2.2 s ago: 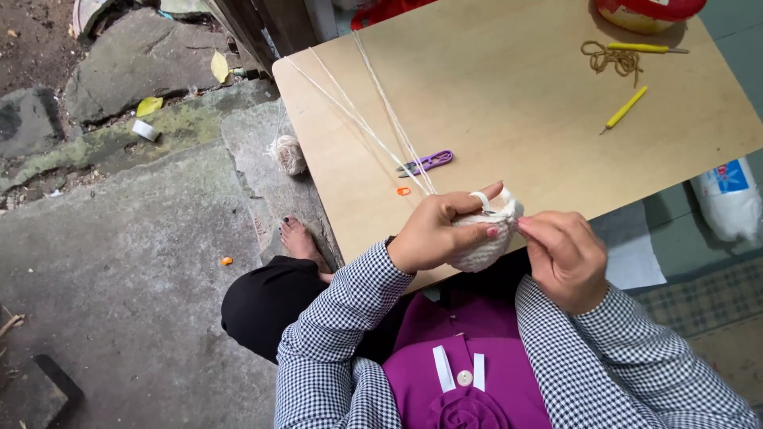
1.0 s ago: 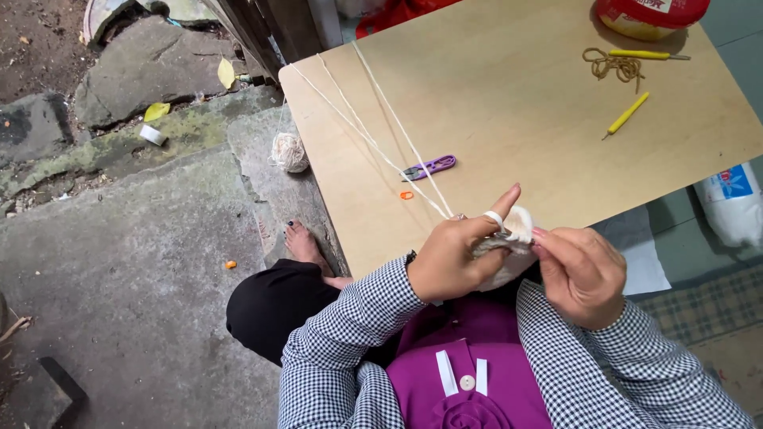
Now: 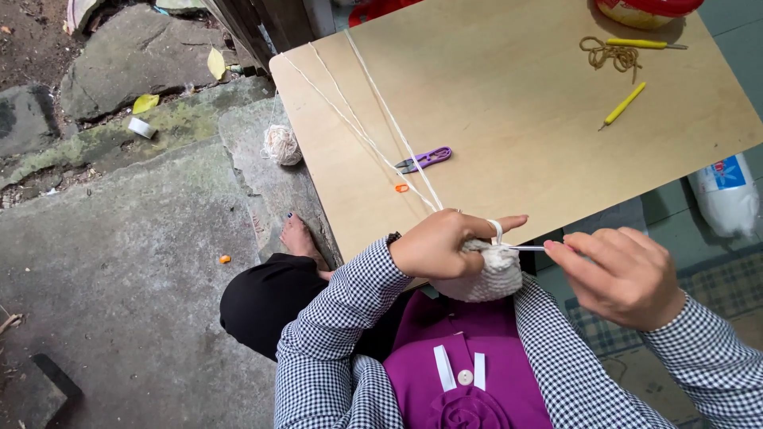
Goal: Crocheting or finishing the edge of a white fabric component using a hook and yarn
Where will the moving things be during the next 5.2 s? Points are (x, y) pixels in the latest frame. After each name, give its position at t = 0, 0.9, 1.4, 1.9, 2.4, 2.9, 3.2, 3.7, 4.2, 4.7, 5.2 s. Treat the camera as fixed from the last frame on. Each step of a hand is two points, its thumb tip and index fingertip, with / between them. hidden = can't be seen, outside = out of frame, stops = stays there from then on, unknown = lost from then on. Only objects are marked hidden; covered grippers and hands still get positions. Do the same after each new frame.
white crocheted piece: (486, 274) (493, 216) (474, 193) (495, 216) (496, 192) (503, 203) (500, 252) (487, 182) (492, 260) (475, 277) (497, 263)
pink-handled crochet hook: (546, 248) (541, 236) (536, 232) (520, 221) (536, 239) (522, 228) (539, 232) (518, 242) (538, 227) (550, 243) (522, 234)
left hand: (472, 261)/(466, 247) (491, 237)/(509, 203) (490, 230)/(510, 203) (498, 228)/(496, 213) (495, 235)/(494, 231) (506, 236)/(508, 223) (491, 253)/(494, 237) (500, 220)/(512, 183) (478, 248)/(487, 238) (464, 258)/(488, 255) (494, 250)/(517, 217)
right hand: (567, 253)/(551, 246) (568, 236)/(511, 227) (538, 239)/(504, 216) (519, 227)/(520, 216) (539, 243)/(522, 219) (527, 236)/(521, 224) (539, 236)/(547, 228) (521, 233)/(527, 231) (537, 234)/(546, 225) (565, 251)/(554, 241) (539, 245)/(515, 226)

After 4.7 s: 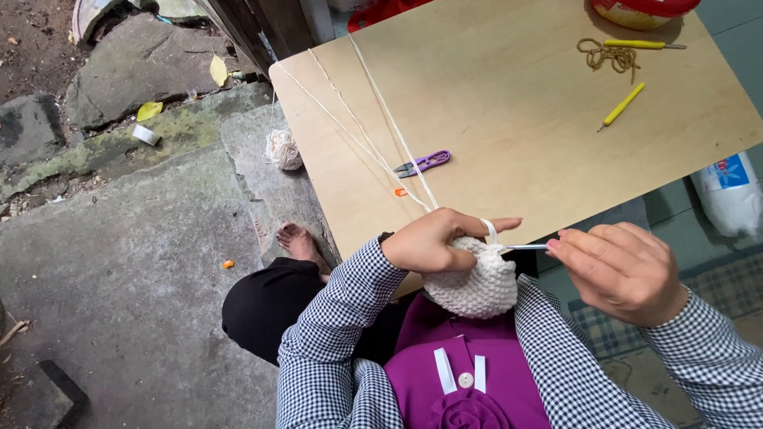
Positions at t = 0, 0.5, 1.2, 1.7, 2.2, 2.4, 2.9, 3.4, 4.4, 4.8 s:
white crocheted piece: (475, 281) (496, 267) (464, 190) (488, 204) (494, 194) (490, 190) (502, 235) (483, 193) (480, 270) (492, 270)
pink-handled crochet hook: (550, 247) (521, 238) (541, 233) (518, 212) (531, 240) (526, 234) (532, 229) (522, 236) (544, 239) (533, 246)
left hand: (464, 263)/(488, 259) (494, 254)/(515, 221) (487, 228)/(505, 196) (497, 225)/(491, 218) (493, 238)/(496, 234) (504, 240)/(512, 238) (498, 241)/(494, 225) (502, 226)/(509, 181) (467, 254)/(478, 244) (480, 258)/(478, 247)
right hand: (564, 254)/(553, 245) (538, 249)/(513, 230) (550, 238)/(508, 215) (516, 225)/(515, 212) (536, 244)/(519, 231) (521, 231)/(500, 219) (531, 232)/(530, 212) (528, 234)/(535, 219) (553, 244)/(548, 238) (535, 253)/(520, 224)

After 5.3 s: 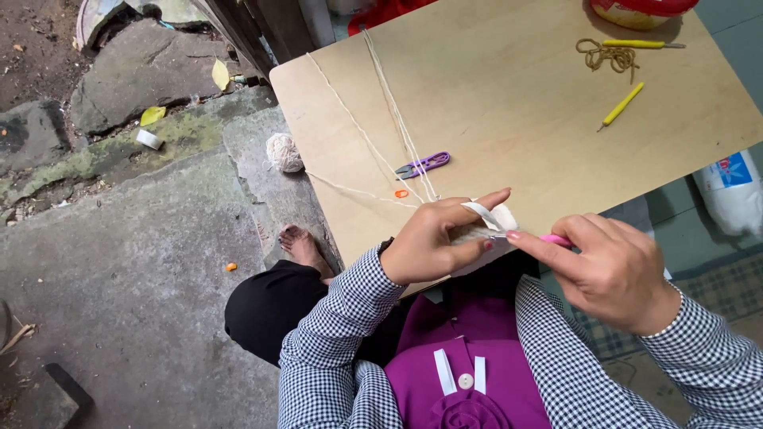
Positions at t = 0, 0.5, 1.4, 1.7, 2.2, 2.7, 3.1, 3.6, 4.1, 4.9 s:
white crocheted piece: (491, 235) (450, 188) (491, 209) (469, 195) (500, 259) (494, 265) (483, 272) (493, 267) (494, 223) (491, 210)
pink-handled crochet hook: (542, 238) (538, 234) (525, 234) (521, 226) (533, 237) (544, 237) (547, 249) (522, 240) (544, 237) (539, 228)
left hand: (485, 243)/(506, 196) (481, 221)/(506, 193) (486, 229)/(496, 220) (513, 228)/(518, 202) (498, 258)/(512, 230) (481, 258)/(488, 248) (465, 265)/(496, 255) (493, 261)/(510, 243) (485, 237)/(507, 216) (488, 234)/(486, 224)
right hand: (563, 241)/(512, 231) (538, 238)/(503, 218) (536, 238)/(523, 232) (526, 229)/(514, 208) (530, 240)/(529, 235) (560, 245)/(545, 236) (558, 258)/(550, 248) (532, 251)/(510, 235) (562, 240)/(512, 227) (544, 245)/(526, 230)

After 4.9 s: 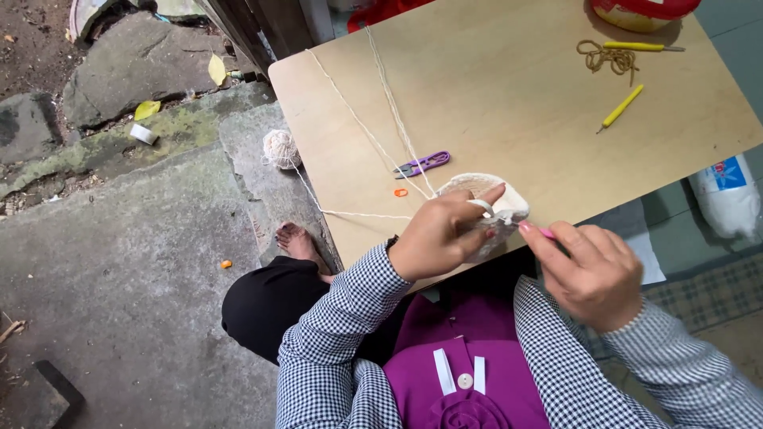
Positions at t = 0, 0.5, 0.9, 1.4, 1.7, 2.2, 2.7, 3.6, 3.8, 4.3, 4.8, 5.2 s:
white crocheted piece: (491, 211) (480, 202) (498, 253) (491, 268) (492, 269) (495, 244) (464, 193) (483, 190) (478, 192) (500, 241) (500, 258) (501, 255)
pink-handled crochet hook: (539, 230) (517, 224) (533, 234) (543, 243) (550, 251) (543, 241) (542, 239) (543, 238) (522, 231) (534, 235) (551, 242) (532, 241)
left hand: (488, 235)/(486, 225) (513, 235)/(513, 202) (495, 252)/(498, 241) (475, 264)/(482, 255) (476, 266)/(502, 254) (492, 248)/(515, 208) (491, 229)/(510, 203) (502, 231)/(522, 202) (507, 229)/(520, 198) (499, 251)/(481, 249) (484, 264)/(474, 252) (489, 256)/(501, 245)
right hand: (543, 247)/(525, 232) (526, 231)/(516, 208) (536, 240)/(537, 232) (568, 254)/(546, 244) (554, 257)/(542, 244) (561, 244)/(516, 238) (555, 245)/(509, 224) (551, 242)/(536, 231) (529, 237)/(515, 214) (537, 239)/(547, 232) (576, 258)/(555, 242) (534, 246)/(519, 225)

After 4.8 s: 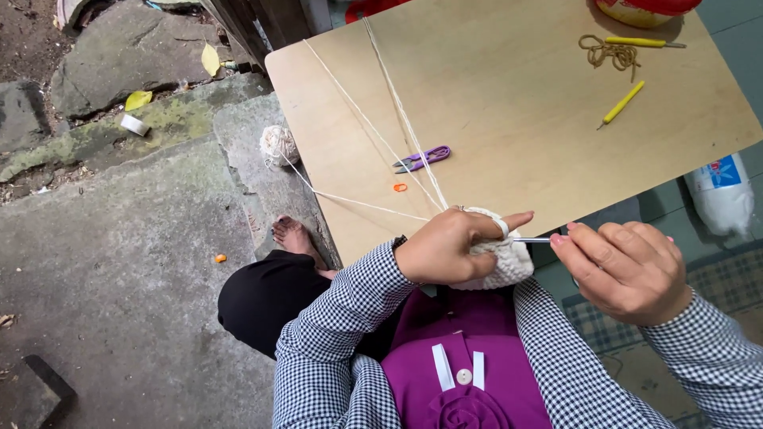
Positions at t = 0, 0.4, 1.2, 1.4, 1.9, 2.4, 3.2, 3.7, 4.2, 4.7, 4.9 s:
white crocheted piece: (501, 255) (502, 252) (462, 191) (452, 187) (482, 201) (470, 188) (497, 245) (488, 256) (496, 249) (472, 201) (459, 189)
pink-handled crochet hook: (553, 240) (534, 238) (541, 237) (514, 219) (540, 227) (524, 227) (536, 231) (548, 243) (522, 235) (545, 238) (517, 224)
left hand: (485, 260)/(475, 249) (490, 253)/(502, 242) (493, 234)/(505, 219) (505, 224)/(514, 189) (489, 232)/(493, 215) (505, 227)/(525, 194) (494, 248)/(470, 236) (470, 256)/(480, 250) (494, 254)/(517, 229) (487, 238)/(513, 217) (501, 230)/(512, 194)
right hand: (578, 256)/(557, 239) (535, 243)/(520, 222) (559, 240)/(509, 222) (520, 224)/(511, 212) (541, 244)/(529, 230) (525, 225)/(509, 211) (538, 235)/(544, 228) (570, 255)/(550, 245) (534, 244)/(514, 228) (558, 240)/(514, 226) (539, 238)/(511, 219)

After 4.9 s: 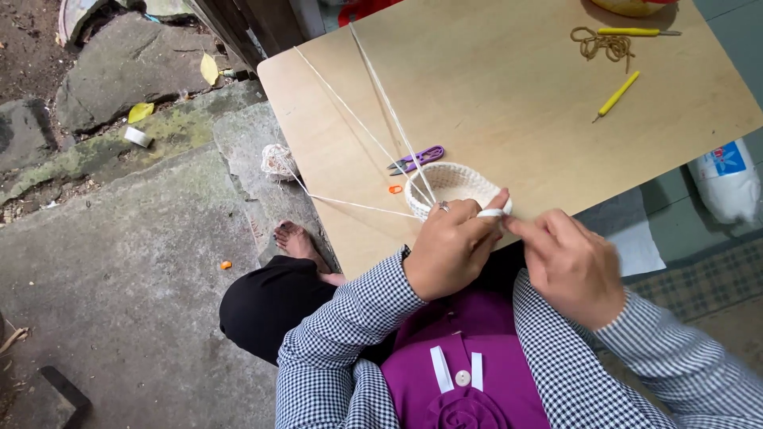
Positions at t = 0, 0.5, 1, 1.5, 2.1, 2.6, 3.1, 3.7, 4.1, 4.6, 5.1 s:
white crocheted piece: (453, 191) (473, 208) (476, 191) (480, 192) (498, 249) (493, 257) (487, 226) (456, 189) (474, 203) (479, 186) (474, 207)
pink-handled crochet hook: (513, 223) (532, 224) (520, 236) (511, 229) (540, 231) (546, 242) (527, 231) (521, 224) (513, 219) (534, 239) (523, 227)
left hand: (497, 229)/(505, 194) (489, 229)/(497, 204) (500, 240)/(504, 231) (492, 225)/(503, 208) (487, 250)/(466, 241) (483, 255)/(479, 257) (494, 248)/(502, 227) (500, 231)/(511, 201) (502, 232)/(497, 219) (498, 241)/(506, 232) (520, 242)/(508, 177)
right hand: (535, 236)/(506, 218) (530, 234)/(518, 224) (517, 238)/(504, 222) (513, 232)/(516, 218) (543, 236)/(541, 232) (548, 248)/(537, 234) (556, 238)/(514, 229) (543, 240)/(511, 222) (513, 227)/(519, 216) (554, 242)/(536, 237) (528, 227)/(517, 210)

